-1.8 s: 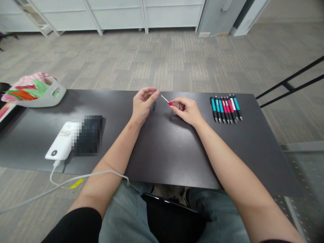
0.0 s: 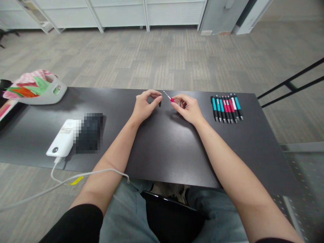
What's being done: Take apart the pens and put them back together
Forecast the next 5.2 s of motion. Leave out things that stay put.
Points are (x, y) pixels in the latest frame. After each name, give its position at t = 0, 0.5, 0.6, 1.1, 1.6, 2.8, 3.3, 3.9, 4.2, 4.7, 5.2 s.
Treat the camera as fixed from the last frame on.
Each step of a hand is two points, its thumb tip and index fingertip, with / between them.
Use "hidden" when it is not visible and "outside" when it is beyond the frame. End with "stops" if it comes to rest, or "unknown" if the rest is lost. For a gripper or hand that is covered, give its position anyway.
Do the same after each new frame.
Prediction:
black pen grip: (160, 103) (156, 91) (155, 90) (164, 95) (167, 98) (168, 98) (168, 99) (167, 98) (167, 100) (168, 101) (170, 94)
left hand: (164, 96)/(157, 96) (155, 81)/(149, 87) (155, 81)/(149, 87) (165, 89)/(155, 92) (167, 97)/(159, 97) (169, 96)/(160, 97) (171, 96)/(161, 97) (170, 97)/(161, 98) (169, 96)/(162, 102) (173, 99)/(163, 103) (156, 102)/(147, 101)
right hand: (168, 104)/(170, 102) (167, 105)/(169, 104) (167, 105)/(169, 104) (168, 105)/(169, 104) (170, 101)/(170, 102) (169, 101)/(172, 103) (170, 100)/(173, 106) (167, 103)/(173, 103) (167, 104)/(173, 104) (168, 103)/(172, 104) (171, 97)/(176, 100)

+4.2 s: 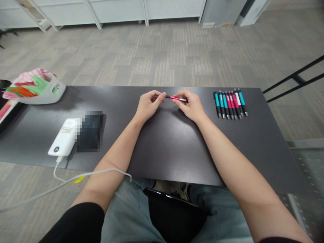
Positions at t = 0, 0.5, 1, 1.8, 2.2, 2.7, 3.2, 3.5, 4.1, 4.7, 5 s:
black pen grip: (168, 97) (169, 98) (171, 90) (167, 95) stops
left hand: (169, 93)/(163, 99) (174, 96)/(164, 100) (156, 99)/(147, 98) (166, 95)/(159, 95) (165, 97)/(160, 96) (165, 91)/(158, 95) (166, 91)/(161, 97) (166, 92)/(159, 100) (167, 93)/(160, 101) (166, 93)/(160, 101) (164, 95)/(160, 101)
right hand: (168, 101)/(174, 101) (169, 100)/(173, 101) (172, 94)/(177, 96) (171, 100)/(173, 98) stops

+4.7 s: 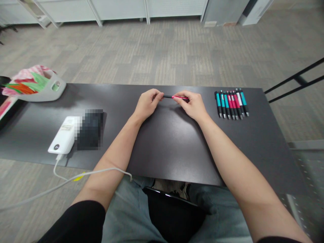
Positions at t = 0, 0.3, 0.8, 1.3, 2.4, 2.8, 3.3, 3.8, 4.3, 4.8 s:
pink pen: (174, 97) (175, 97) (175, 98) (182, 94) (203, 101) (212, 101) (214, 102) stops
black pen grip: (168, 97) (168, 96) (169, 97) (175, 100) (204, 112) (213, 110) (215, 111) (214, 111) (217, 111) (218, 111)
small silver pen tip: hidden hidden hidden (171, 103) (204, 116) (213, 115) (215, 115) (214, 115) (217, 115) (218, 115)
left hand: (166, 92)/(160, 100) (165, 94)/(161, 100) (163, 95)/(162, 99) (172, 107)/(169, 105) (169, 101)/(165, 103) (169, 101)/(164, 104) (168, 101)/(163, 105) (169, 101)/(163, 105) (169, 101)/(162, 106) (172, 106)/(167, 107)
right hand: (170, 99)/(172, 100) (170, 98)/(173, 101) (169, 98)/(176, 100) (182, 83)/(188, 82) (201, 104)/(204, 108) (211, 103)/(211, 108) (212, 105)/(214, 109) (212, 105)/(214, 109) (216, 107)/(215, 108) (190, 106)/(190, 104)

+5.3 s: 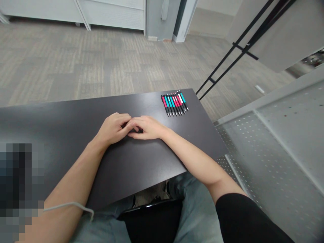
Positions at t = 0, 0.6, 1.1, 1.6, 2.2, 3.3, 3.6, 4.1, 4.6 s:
bunch of pens: (176, 103) (175, 102) (169, 104) (55, 121) (29, 139) stops
left hand: (137, 121)/(128, 131) (127, 114)/(131, 122) (100, 149)/(101, 147) (98, 154)/(97, 139) (99, 153)/(94, 139) (30, 136)/(37, 133) (52, 132)/(46, 128) (43, 131)/(45, 129) (53, 109)/(52, 105)
right hand: (126, 135)/(129, 132) (166, 99)/(184, 95) (169, 109)/(170, 100) (86, 117)/(83, 111) (63, 123)/(64, 111) (124, 135)/(123, 130) stops

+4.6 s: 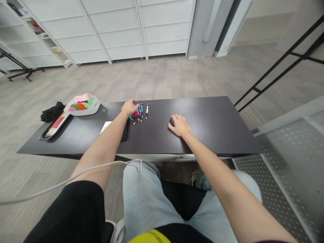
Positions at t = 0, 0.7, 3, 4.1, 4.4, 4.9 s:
left hand: (138, 105)/(137, 103) (144, 107)/(142, 105) (141, 105)/(137, 104) (179, 101)/(181, 105) (179, 99)/(178, 104) (178, 99)/(177, 103)
right hand: (169, 123)/(168, 121) (169, 124)/(168, 121) (168, 123)/(168, 122) (178, 103)/(179, 113) (175, 104)/(177, 112) (174, 107)/(177, 109)

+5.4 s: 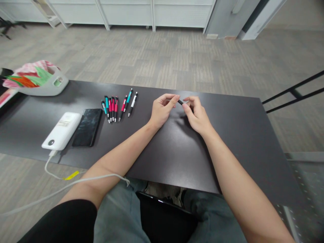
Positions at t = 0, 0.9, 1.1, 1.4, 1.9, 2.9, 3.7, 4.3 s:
teal pen: (186, 106) (192, 102) (190, 100) (181, 105) (181, 104) (180, 105) (185, 107) (195, 103)
black pen grip: (180, 102) (188, 95) (186, 94) (178, 99) (175, 98) (175, 98) (173, 97) (166, 93)
left hand: (184, 94)/(177, 99) (168, 107)/(169, 104) (177, 100)/(174, 93) (181, 97)/(182, 96) (184, 93)/(172, 99) (184, 92)/(172, 98) (177, 86)/(168, 93) (180, 94)/(167, 87)
right hand: (179, 104)/(182, 105) (185, 99)/(187, 101) (184, 99)/(183, 102) (179, 100)/(178, 113) (176, 104)/(177, 109) (176, 103)/(178, 109) (175, 106)/(177, 103) (182, 97)/(184, 102)

